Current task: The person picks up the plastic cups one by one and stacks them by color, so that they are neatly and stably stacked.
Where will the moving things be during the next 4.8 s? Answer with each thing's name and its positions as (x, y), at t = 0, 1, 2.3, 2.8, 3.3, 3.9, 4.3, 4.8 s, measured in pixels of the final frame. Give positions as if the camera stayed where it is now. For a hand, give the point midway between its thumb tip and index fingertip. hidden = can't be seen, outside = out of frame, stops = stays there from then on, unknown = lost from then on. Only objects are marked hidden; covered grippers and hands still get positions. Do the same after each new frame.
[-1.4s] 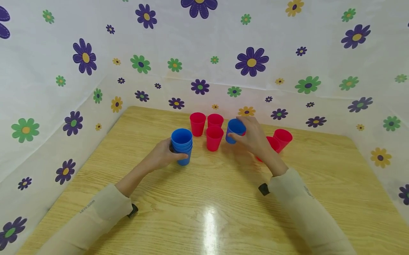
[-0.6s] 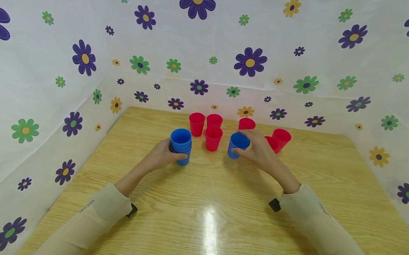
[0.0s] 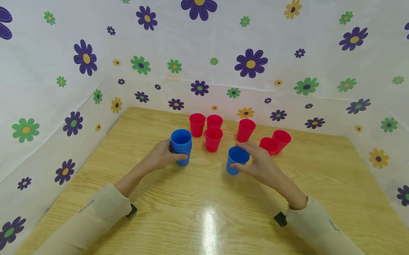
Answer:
blue plastic cup: (237, 160) (214, 157) (188, 122) (184, 122) (181, 127) (181, 136) (181, 135) (181, 133)
right hand: (234, 154) (211, 152) (186, 114) (181, 115) (178, 122) (180, 132) (190, 134) (213, 143)

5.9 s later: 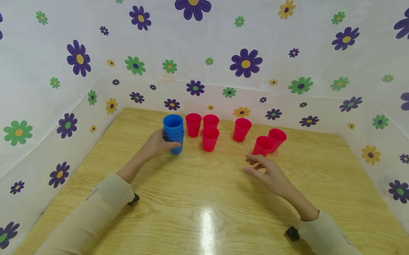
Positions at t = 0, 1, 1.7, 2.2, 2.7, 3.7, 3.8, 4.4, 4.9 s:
stack of blue plastic cups: (175, 140) (172, 134) (166, 130) stops
blue plastic cup: (173, 123) (170, 117) (165, 113) stops
left hand: (178, 136) (176, 131) (169, 126) (168, 125) (160, 124) (187, 132) (189, 131) (192, 124) (192, 121)
right hand: (245, 163) (277, 159) (284, 150) (281, 141) (276, 139) stops

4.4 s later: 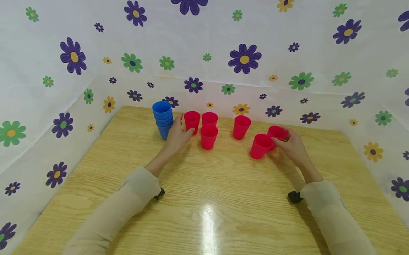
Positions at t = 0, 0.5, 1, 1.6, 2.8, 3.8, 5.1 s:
red plastic cup: (276, 136) (278, 138) (280, 142) (283, 149) (279, 160) (275, 167) (274, 169)
red plastic cup: (192, 123) (191, 122) (193, 123) (190, 127) (184, 146) (236, 155) (278, 147)
left hand: (190, 121) (191, 118) (193, 118) (191, 122) (187, 139) (237, 148) (280, 142)
right hand: (273, 133) (274, 135) (276, 139) (279, 145) (275, 157) (272, 163) (272, 165)

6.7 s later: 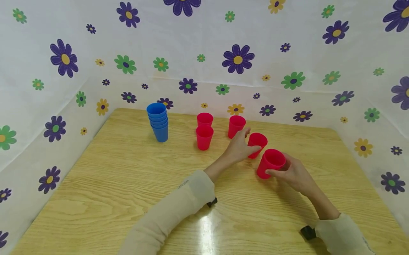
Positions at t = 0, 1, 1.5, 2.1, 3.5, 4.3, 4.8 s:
red plastic cup: (256, 145) (257, 144) (250, 145) (247, 146) (278, 143) (279, 146) (276, 156)
left hand: (254, 137) (258, 140) (253, 140) (249, 140) (280, 137) (282, 141) (278, 141)

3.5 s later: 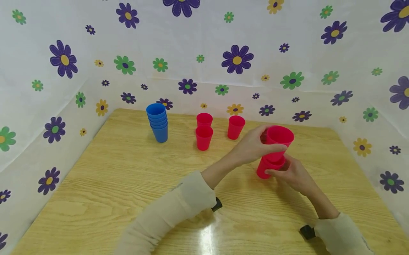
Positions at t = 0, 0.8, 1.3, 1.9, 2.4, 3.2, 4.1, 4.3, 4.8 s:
red plastic cup: (277, 142) (280, 145) (276, 156) stops
left hand: (279, 137) (281, 141) (278, 141) (264, 139) (242, 133) (206, 120) (201, 129) (204, 131) (205, 131)

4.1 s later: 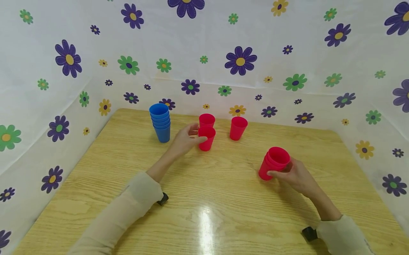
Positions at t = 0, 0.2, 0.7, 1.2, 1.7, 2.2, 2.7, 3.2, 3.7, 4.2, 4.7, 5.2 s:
red plastic cup: (206, 139) (206, 139) (206, 138) (208, 141) (228, 141) (251, 140) (276, 135) (285, 142) (284, 145) (281, 154) stops
left hand: (204, 130) (206, 131) (207, 132) (209, 134) (230, 135) (252, 133) (276, 129) (286, 136) (285, 140) (270, 137) (240, 126) (212, 115)

